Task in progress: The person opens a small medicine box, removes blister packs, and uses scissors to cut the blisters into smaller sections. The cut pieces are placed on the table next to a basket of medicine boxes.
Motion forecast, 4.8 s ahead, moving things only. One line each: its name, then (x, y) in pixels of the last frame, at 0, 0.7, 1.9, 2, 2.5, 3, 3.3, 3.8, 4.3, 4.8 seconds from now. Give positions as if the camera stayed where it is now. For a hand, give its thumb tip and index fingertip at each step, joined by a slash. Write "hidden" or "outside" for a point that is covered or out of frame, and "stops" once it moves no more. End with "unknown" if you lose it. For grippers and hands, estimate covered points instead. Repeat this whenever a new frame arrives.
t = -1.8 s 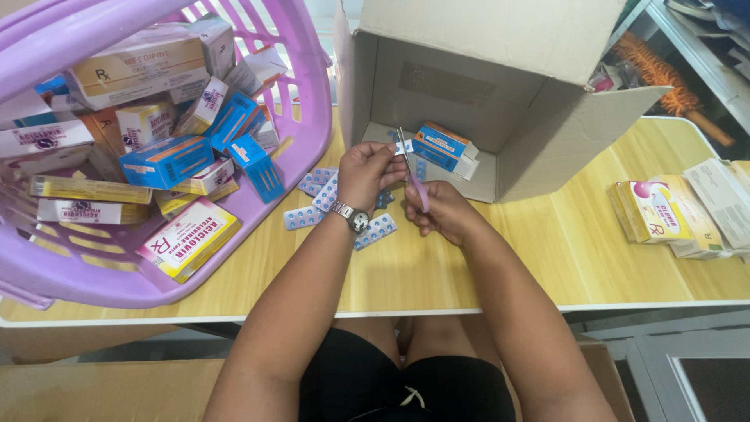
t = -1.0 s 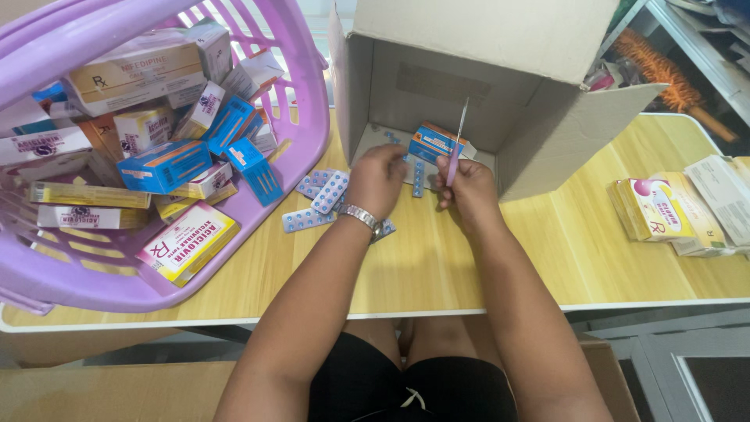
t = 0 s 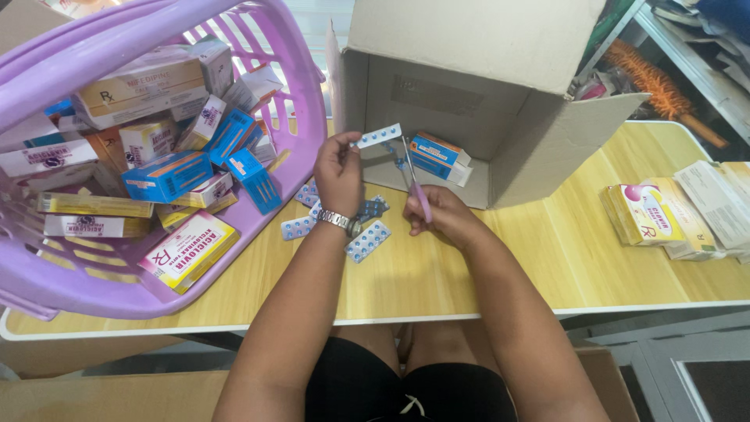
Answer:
narrow blister strip: (377, 137) (401, 150) (388, 156) (385, 154) (400, 157) (397, 157) (387, 155) (398, 160) stops
left hand: (357, 149)/(359, 138) (375, 159)/(380, 149) (372, 161)/(373, 146) (370, 160)/(369, 144) (383, 166)/(382, 154) (382, 165)/(382, 153) (379, 163)/(376, 151) (388, 168)/(386, 155) stops

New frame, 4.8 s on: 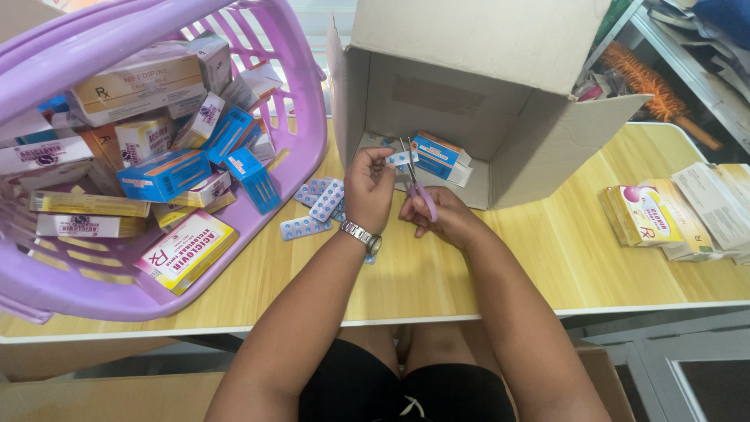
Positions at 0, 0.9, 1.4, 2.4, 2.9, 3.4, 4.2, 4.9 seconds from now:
left hand: (392, 166)/(391, 154) (391, 165)/(391, 155) (388, 162)/(385, 151) (398, 166)/(392, 155) (398, 166)/(392, 156) (397, 165)/(392, 155) (377, 163)/(374, 141) (372, 195)/(372, 191)

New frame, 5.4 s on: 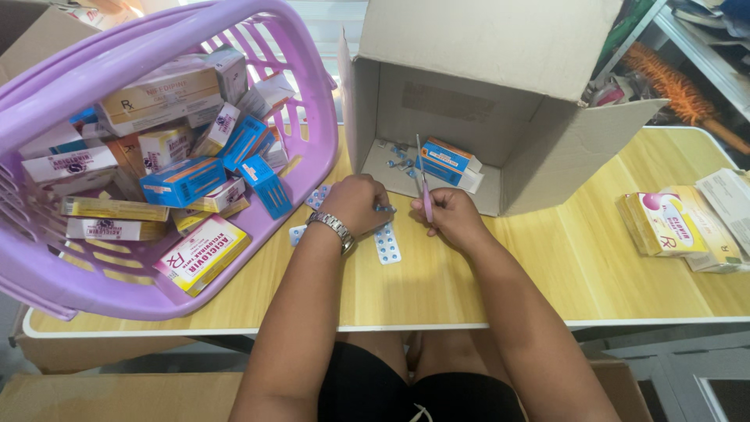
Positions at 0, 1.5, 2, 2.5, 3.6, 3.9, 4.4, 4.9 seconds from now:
purple-handled scissors: (424, 185) (411, 206) (420, 196) (424, 195) (421, 195) (419, 194) (422, 193) (428, 190)
blister pack of blue pills: (383, 207) (382, 126) (408, 140) (412, 140) (410, 140) (408, 139) (411, 144) (421, 153)
left hand: (388, 215)/(381, 207) (378, 154)/(380, 154) (400, 164)/(402, 165) (404, 166)/(408, 168) (403, 165)/(405, 167) (401, 164)/(403, 166) (404, 168)/(406, 171) (413, 176)/(413, 179)
right hand: (413, 203)/(416, 212) (407, 225)/(412, 225) (415, 212)/(413, 216) (419, 209)/(415, 215) (413, 211)/(415, 219) (411, 209)/(413, 218) (418, 205)/(413, 212) (422, 199)/(418, 212)

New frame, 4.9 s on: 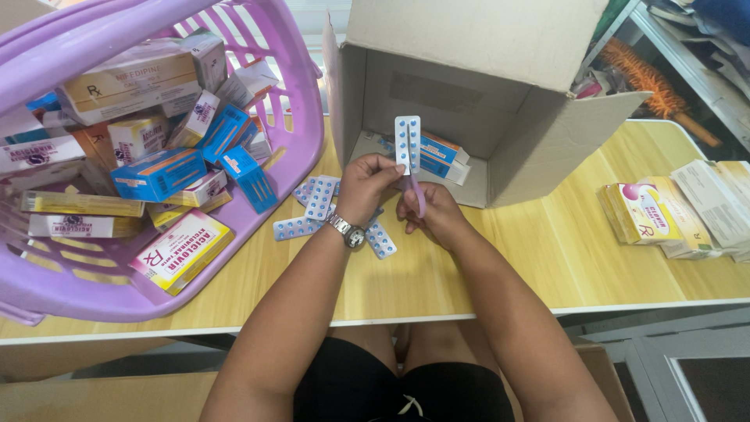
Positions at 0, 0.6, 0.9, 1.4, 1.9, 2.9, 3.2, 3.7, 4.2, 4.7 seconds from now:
purple-handled scissors: (414, 182) (414, 182) (411, 181) (402, 192) (407, 185) (411, 194) (417, 190) (418, 187) stops
blister pack of blue pills: (407, 144) (408, 144) (405, 144) (390, 158) (401, 167) (386, 151) (380, 155) (392, 163) (393, 161) (395, 155)
left hand: (399, 168)/(399, 171) (399, 167)/(398, 170) (397, 167)/(396, 171) (377, 146)/(380, 154) (389, 157)/(392, 165) (383, 154)/(388, 145) (384, 154)/(374, 148) (395, 161)/(382, 149) (392, 160)/(383, 148) (382, 153)/(381, 164)
right hand: (408, 191)/(404, 204) (406, 192)/(404, 207) (404, 192)/(403, 207) (394, 204)/(397, 213) (399, 196)/(399, 207) (412, 211)/(417, 223) (415, 204)/(416, 219) (414, 197)/(414, 215) (413, 195)/(414, 213) (410, 194)/(412, 208)

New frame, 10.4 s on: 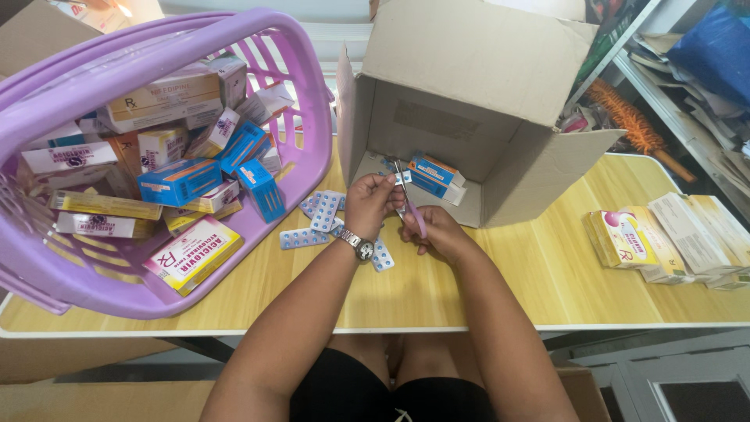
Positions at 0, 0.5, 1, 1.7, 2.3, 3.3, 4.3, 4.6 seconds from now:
purple-handled scissors: (409, 204) (409, 203) (407, 204) (420, 195) (442, 188) (408, 211) (414, 204) (415, 202)
narrow blister strip: (400, 213) (400, 213) (400, 213) (400, 213) (408, 231) (391, 170) (397, 180) (398, 177)
left hand: (391, 177)/(394, 185) (390, 177)/(393, 185) (388, 176)/(390, 183) (387, 183)/(382, 157) (394, 222)/(396, 219) (375, 180)/(374, 179) (394, 194)/(387, 171) (384, 181)/(377, 167)
right hand: (406, 215)/(407, 231) (406, 215)/(409, 231) (403, 217)/(406, 231) (413, 205)/(415, 223) (427, 200)/(426, 212) (409, 220)/(405, 237) (413, 210)/(409, 231) (411, 209)/(410, 229)

